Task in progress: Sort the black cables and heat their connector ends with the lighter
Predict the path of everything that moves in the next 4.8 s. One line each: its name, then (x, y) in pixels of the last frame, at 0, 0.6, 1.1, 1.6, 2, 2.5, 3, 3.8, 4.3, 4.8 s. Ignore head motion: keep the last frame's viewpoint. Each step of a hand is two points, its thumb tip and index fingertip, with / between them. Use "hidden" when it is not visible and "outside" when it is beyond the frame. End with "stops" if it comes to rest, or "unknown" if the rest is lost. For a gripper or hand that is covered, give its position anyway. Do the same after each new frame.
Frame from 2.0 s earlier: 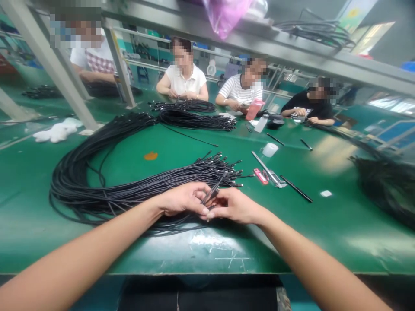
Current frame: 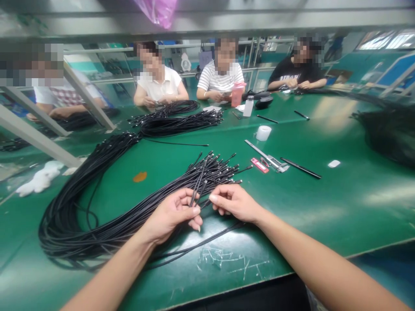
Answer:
pink lighter: (260, 165) (260, 165) (260, 165) (260, 165) (260, 165) (259, 165) (218, 195) (214, 184) (199, 201) (205, 200)
black cable: (197, 186) (199, 186) (198, 185) (199, 185) (197, 188) (193, 189) (193, 189) (176, 179) (171, 178) (175, 178)
left hand: (203, 209)/(199, 199) (204, 214)/(199, 201) (202, 205)/(199, 200) (204, 210)/(201, 203) (202, 215)/(199, 199) (198, 211)/(196, 194) (202, 210)/(198, 195) (195, 201)/(178, 203) (192, 197)/(178, 201) (194, 199)/(178, 202)
right hand: (209, 198)/(213, 205) (209, 204)/(208, 202) (210, 207)/(209, 206) (213, 198)/(212, 198) (255, 165)/(252, 159) (261, 169)/(260, 166) (201, 203)/(205, 202) (210, 171)/(207, 178) (197, 186)/(196, 210) (202, 186)/(201, 206)

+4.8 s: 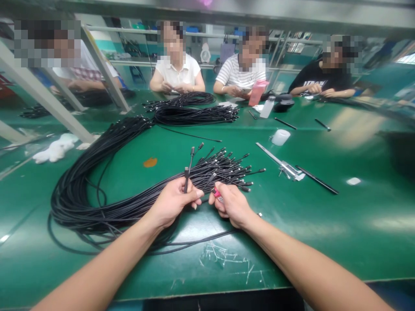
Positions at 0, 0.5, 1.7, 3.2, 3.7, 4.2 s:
pink lighter: (218, 195) (219, 191) (232, 182) (217, 228) (237, 186) (247, 179)
black cable: (189, 168) (191, 167) (191, 166) (198, 177) (200, 179) (218, 179)
left hand: (207, 193)/(189, 193) (208, 193)/(190, 194) (207, 192)/(191, 195) (206, 200)/(208, 189) (206, 202)/(204, 198) (227, 192)/(221, 197)
right hand: (215, 181)/(211, 201) (217, 176)/(213, 196) (220, 175)/(221, 180) (210, 237)/(217, 246) (220, 187)/(218, 193) (220, 184)/(216, 189)

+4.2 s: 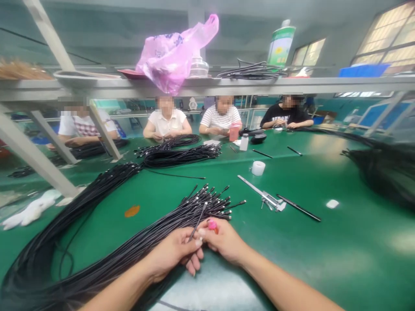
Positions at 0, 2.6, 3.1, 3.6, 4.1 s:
pink lighter: (213, 226) (207, 245) (234, 216) (218, 235) (222, 228)
black cable: (196, 225) (191, 230) (201, 232) (196, 246) (192, 260)
black cable: hidden hidden (204, 270) (220, 273) (204, 297)
left hand: (205, 239)/(202, 246) (196, 240)/(196, 249) (208, 255)/(204, 258) (223, 256)/(214, 261) (206, 253)/(198, 244)
right hand: (197, 231)/(196, 236) (191, 249)/(198, 250) (230, 195)/(222, 199) (206, 229)/(201, 230) (206, 234)/(208, 239)

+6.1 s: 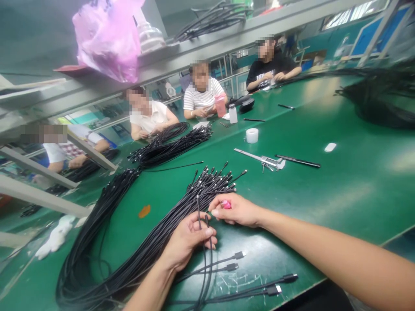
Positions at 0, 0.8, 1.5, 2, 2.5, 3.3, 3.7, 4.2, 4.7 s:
pink lighter: (226, 205) (229, 207) (227, 200) (227, 204) (231, 190) (227, 196) (226, 199) (222, 202) (223, 206)
black cable: (202, 238) (203, 232) (208, 236) (209, 245) (211, 243) (206, 239) (204, 235) (206, 232) (209, 239)
black cable: (210, 242) (232, 259) stops
left hand: (214, 228)/(210, 218) (203, 214)/(208, 219) (217, 230)/(210, 239) (218, 231)/(212, 239) (221, 233)/(213, 242) (212, 225)/(213, 225) (208, 220)/(210, 220) (210, 221)/(211, 222) (217, 230)/(213, 227)
right hand: (211, 212)/(211, 213) (211, 214)/(230, 223) (211, 208)/(211, 210) (212, 219)/(210, 213) (214, 196)/(225, 202) (212, 202)/(220, 207) (213, 208)/(215, 201) (215, 214)/(212, 207) (214, 222)/(210, 211)

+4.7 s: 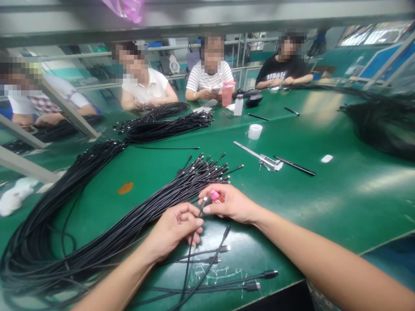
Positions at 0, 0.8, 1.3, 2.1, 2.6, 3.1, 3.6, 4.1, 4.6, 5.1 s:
pink lighter: (216, 197) (221, 204) (211, 208) (208, 205) (226, 185) (221, 204) (221, 184) (209, 208) (222, 183) (236, 179)
black cable: (195, 229) (188, 225) (186, 224) (191, 224) (196, 220) (196, 226) (208, 274) (213, 271) stops
left hand: (205, 221)/(200, 216) (200, 212)/(196, 210) (198, 212)/(191, 188) (200, 218)/(195, 189) (201, 216)/(197, 195) (202, 217)/(198, 193) (211, 254)/(218, 251) (177, 199)/(174, 180) (167, 190)/(163, 176) (162, 190)/(159, 188)
right hand: (204, 212)/(201, 199) (206, 186)/(204, 193) (205, 198)/(203, 209) (206, 200)/(203, 207) (220, 167)/(218, 180) (205, 187)/(200, 197) (209, 187)/(212, 194) (202, 217)/(205, 221) (220, 186)/(220, 186) (231, 171)/(231, 168)

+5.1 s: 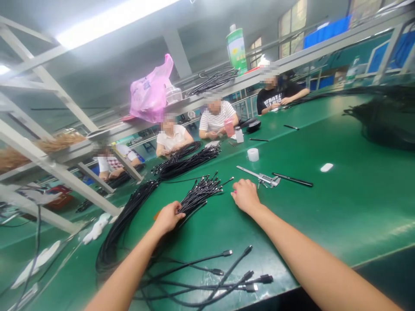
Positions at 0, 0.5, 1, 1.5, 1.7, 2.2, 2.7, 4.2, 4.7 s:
pink lighter: (233, 198) (243, 194) (243, 194) (243, 194) (243, 194) (243, 194) (243, 194) hidden hidden
handful of black cables: (182, 207) (169, 195) (175, 188) (210, 205) (211, 206) (209, 204) (207, 215) (192, 209) (185, 209)
left hand: (183, 213)/(180, 211) (169, 201)/(163, 202) (186, 190)/(183, 189) (219, 211)/(216, 206) (216, 214)/(213, 210) (208, 209)/(209, 207) (207, 232)/(205, 219) (201, 207)/(200, 212) (194, 204)/(192, 208)
right hand: (233, 192)/(233, 190) (220, 204)/(218, 206) (216, 220)/(211, 222) (213, 197)/(211, 192) (214, 193)/(214, 194) (215, 194)/(218, 196) (212, 204)/(210, 201) (219, 188)/(218, 188) (218, 189)/(216, 191)

